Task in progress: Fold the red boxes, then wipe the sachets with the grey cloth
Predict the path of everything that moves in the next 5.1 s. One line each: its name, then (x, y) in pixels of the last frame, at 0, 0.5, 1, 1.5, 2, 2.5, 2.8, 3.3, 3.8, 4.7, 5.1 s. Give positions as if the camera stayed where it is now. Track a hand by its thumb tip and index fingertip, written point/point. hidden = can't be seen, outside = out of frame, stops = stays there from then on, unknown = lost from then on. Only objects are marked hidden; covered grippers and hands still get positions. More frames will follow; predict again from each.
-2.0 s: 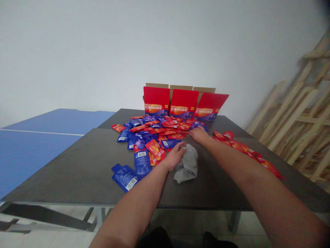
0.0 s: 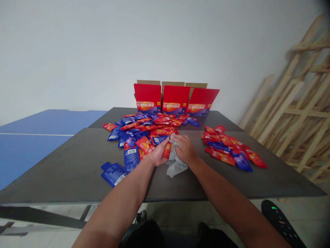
grey cloth: (175, 161) (177, 155) (173, 158) (175, 155) (173, 158) (175, 155) (178, 154) (175, 152) (173, 160) (175, 154) (171, 158)
red sachet: (167, 149) (167, 144) (168, 146) (168, 149) (162, 145) (166, 148) (168, 147) (164, 140) (166, 138) (165, 142) (165, 147)
right hand: (177, 146)/(170, 140) (181, 141)/(177, 135) (174, 148)/(167, 142) (181, 139)/(178, 135) (174, 149)/(170, 145) (176, 146)/(171, 142) (181, 142)/(177, 138) (181, 140)/(178, 136) (173, 154)/(167, 153) (178, 146)/(173, 141) (172, 149)/(166, 143)

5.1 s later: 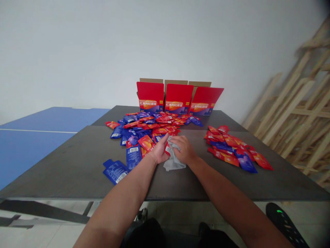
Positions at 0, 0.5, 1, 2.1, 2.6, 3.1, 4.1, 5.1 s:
grey cloth: (173, 157) (180, 154) (171, 164) (177, 164) (180, 154) (179, 159) stops
red sachet: (167, 146) (173, 145) (168, 139) (170, 141) (206, 126) hidden hidden hidden
blue sachet: (196, 121) (196, 121) (196, 121) (196, 121) (196, 121) (196, 121) (192, 120) (177, 146)
left hand: (169, 134)/(177, 139) (173, 139)/(178, 141) (169, 135)/(173, 139) (167, 136)/(172, 134) (174, 138)/(173, 133) (176, 140)/(179, 136) (181, 153)/(183, 141) (170, 135)/(178, 142)
right hand: (174, 147)/(168, 141) (186, 138)/(183, 133) (169, 155)/(161, 152) (173, 147)/(169, 138) (204, 126)/(203, 121) (215, 132)/(216, 132) (190, 124)/(199, 122) (179, 153)/(179, 139)

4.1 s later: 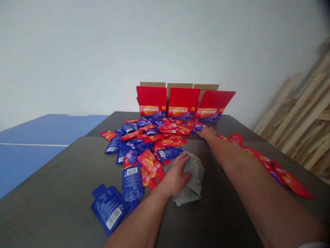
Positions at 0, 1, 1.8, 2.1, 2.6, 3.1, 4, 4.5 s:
grey cloth: (191, 180) (191, 180) (188, 172) (182, 182) (192, 171) (181, 189) (189, 176) (185, 180)
blue sachet: (200, 128) (189, 172) (174, 155) (180, 160) (186, 170) (177, 160) (179, 164) (181, 176)
left hand: (192, 174)/(192, 158) (177, 150)/(186, 158) (166, 152)/(172, 142) (174, 163)/(183, 146) (177, 169)/(186, 151) (172, 149)/(183, 152) (174, 148)/(183, 154) (184, 155)/(185, 161)
right hand: (197, 132)/(207, 129) (189, 173)/(187, 154) (196, 163)/(191, 157) (182, 173)/(176, 168) (198, 157)/(193, 149) (181, 180)/(173, 177) (193, 160)/(190, 151) (189, 165)/(185, 157)

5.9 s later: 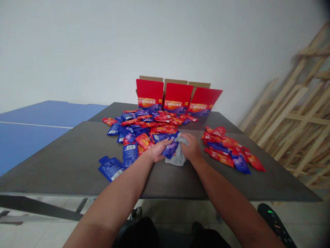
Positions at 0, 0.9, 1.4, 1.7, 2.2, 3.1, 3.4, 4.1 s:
grey cloth: (177, 154) (174, 155) (170, 160) (169, 159) (176, 152) (176, 153) (176, 153) (176, 156)
blue sachet: (172, 147) (168, 148) (166, 142) (166, 151) (169, 146) (195, 129) (222, 128) hidden
left hand: (174, 141)/(176, 140) (171, 135)/(175, 143) (166, 132)/(172, 139) (172, 137)/(177, 142) (174, 141)/(176, 140) (175, 138)/(174, 133) (178, 142)/(178, 135) (178, 144)/(180, 139)
right hand: (183, 142)/(179, 136) (178, 144)/(174, 138) (172, 152)/(167, 147) (171, 152)/(166, 146) (183, 141)/(182, 136) (195, 132)/(195, 127) (220, 129)/(219, 126) (218, 131)/(219, 131)

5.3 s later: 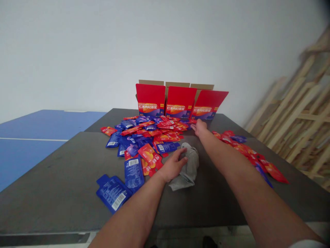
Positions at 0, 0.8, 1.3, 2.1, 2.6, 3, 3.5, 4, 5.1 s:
grey cloth: (187, 168) (187, 168) (182, 169) (184, 178) (189, 168) (181, 179) (188, 167) (184, 176) (187, 179)
red sachet: hidden (184, 167) (170, 152) (177, 167) (176, 158) (175, 167) (177, 161) (175, 160) (173, 150)
left hand: (187, 159)/(187, 149) (180, 148)/(192, 156) (160, 138)/(174, 140) (176, 145)/(180, 155) (171, 143)/(178, 152) (176, 147)/(178, 156) (173, 147)/(179, 151) (171, 150)/(179, 147) (172, 145)/(173, 141)

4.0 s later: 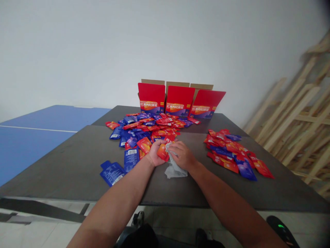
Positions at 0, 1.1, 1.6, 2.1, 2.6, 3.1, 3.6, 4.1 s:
grey cloth: (174, 165) (176, 168) (179, 162) (181, 157) (172, 166) (180, 159) (169, 169) (177, 161)
red sachet: (164, 149) (165, 142) (170, 150) (170, 149) (167, 145) (170, 152) (167, 143) (170, 153)
left hand: (166, 144)/(173, 142) (168, 139)/(169, 136) (173, 143)/(176, 143) (171, 142)/(177, 143) (167, 137)/(173, 145) (171, 139)/(178, 145) (166, 137)/(175, 141) (175, 142)/(176, 150)
right hand: (171, 152)/(166, 151) (174, 155)/(169, 154) (177, 148)/(172, 146) (186, 141)/(183, 137) (167, 155)/(163, 151) (183, 140)/(180, 137) (165, 160)/(159, 159) (181, 141)/(179, 138)

